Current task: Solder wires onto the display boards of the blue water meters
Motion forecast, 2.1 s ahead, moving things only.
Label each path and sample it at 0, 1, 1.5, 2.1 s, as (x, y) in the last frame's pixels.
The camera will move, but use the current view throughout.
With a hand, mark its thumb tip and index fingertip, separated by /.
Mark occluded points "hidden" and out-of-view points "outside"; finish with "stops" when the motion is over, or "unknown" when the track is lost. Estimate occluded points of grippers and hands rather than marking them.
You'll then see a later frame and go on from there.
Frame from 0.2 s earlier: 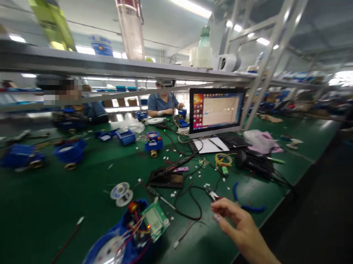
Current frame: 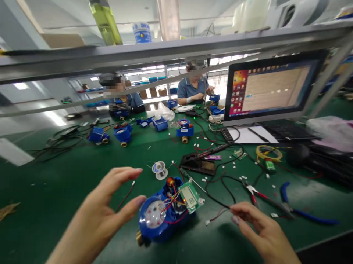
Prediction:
left hand: (140, 198)/(136, 176) (164, 231)/(153, 200) stops
right hand: (235, 218)/(231, 211) (187, 186)/(189, 164) (178, 182)/(180, 166) unknown

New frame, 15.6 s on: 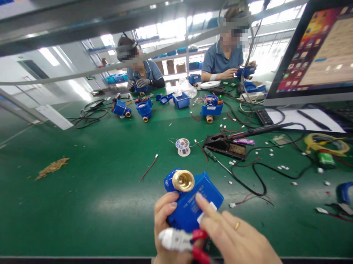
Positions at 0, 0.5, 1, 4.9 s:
blue water meter with display board: hidden (192, 206) (188, 207) (121, 116)
red-handled cutting pliers: (190, 242) (247, 198) (260, 196) hidden
right hand: (218, 234)/(201, 224) (250, 210)/(233, 186) (247, 214)/(241, 203) unknown

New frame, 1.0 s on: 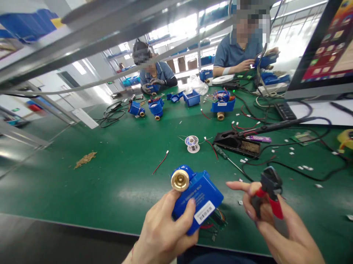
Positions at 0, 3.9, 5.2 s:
blue water meter with display board: (196, 199) (136, 116) (136, 116)
blue water meter with display board: (223, 103) (223, 103) (169, 118)
left hand: (187, 217)/(193, 203) (194, 110)/(195, 111) (157, 120)/(160, 120)

